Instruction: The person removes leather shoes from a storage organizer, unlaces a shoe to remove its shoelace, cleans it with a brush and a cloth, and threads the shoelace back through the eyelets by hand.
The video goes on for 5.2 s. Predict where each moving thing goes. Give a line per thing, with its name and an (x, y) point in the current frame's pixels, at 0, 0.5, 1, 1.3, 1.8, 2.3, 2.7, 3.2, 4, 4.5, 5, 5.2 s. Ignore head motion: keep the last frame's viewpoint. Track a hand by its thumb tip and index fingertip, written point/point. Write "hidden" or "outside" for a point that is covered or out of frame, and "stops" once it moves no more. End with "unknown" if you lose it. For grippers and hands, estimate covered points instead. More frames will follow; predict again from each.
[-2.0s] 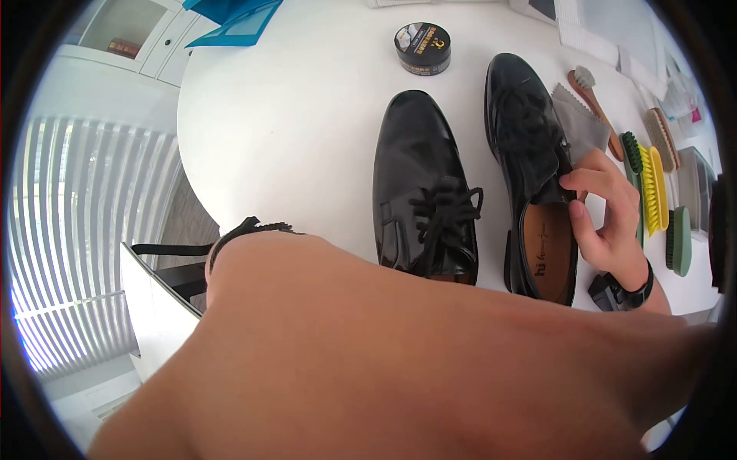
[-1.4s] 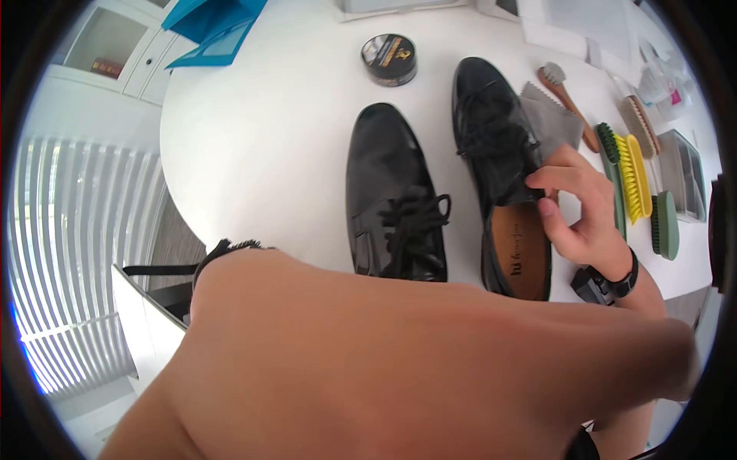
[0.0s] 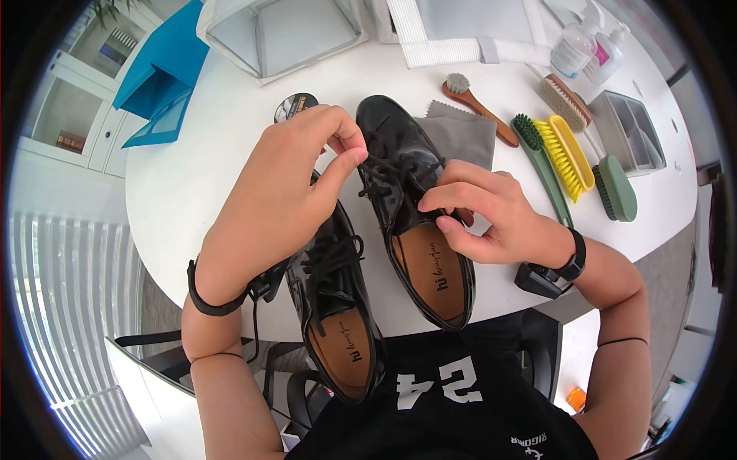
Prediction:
black shoelace: (387, 175) (383, 174) (388, 174) (397, 176) (394, 177) (392, 178) (394, 179) (397, 178) (400, 177) stops
left hand: (363, 153)/(346, 150) (347, 156)/(333, 154) (366, 162)/(355, 150) (390, 181)/(387, 165) (383, 175)/(374, 169) (376, 177)/(365, 170) (374, 184)/(368, 174) (376, 188)/(368, 176) (377, 187)/(370, 177) (376, 188)/(373, 175) (379, 185)/(375, 176) (380, 183)/(374, 175)
right hand: (442, 222)/(425, 208) (446, 215)/(440, 204) stops

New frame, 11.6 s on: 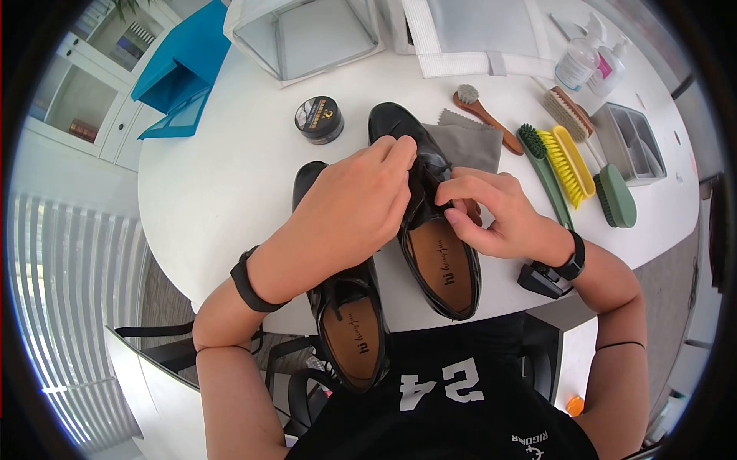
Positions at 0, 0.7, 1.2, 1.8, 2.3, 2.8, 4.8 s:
left hand: (401, 179)/(400, 170) (400, 178)/(399, 170) (400, 178)/(399, 169) (400, 177)/(398, 171) (400, 172)/(394, 167) (394, 166)/(386, 162) (404, 178)/(395, 171)

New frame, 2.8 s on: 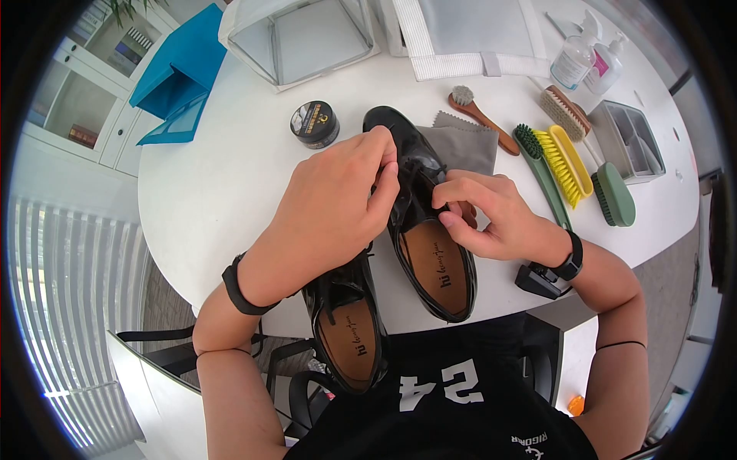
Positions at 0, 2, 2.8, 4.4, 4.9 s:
left hand: (388, 169)/(379, 165) (398, 181)/(388, 175) stops

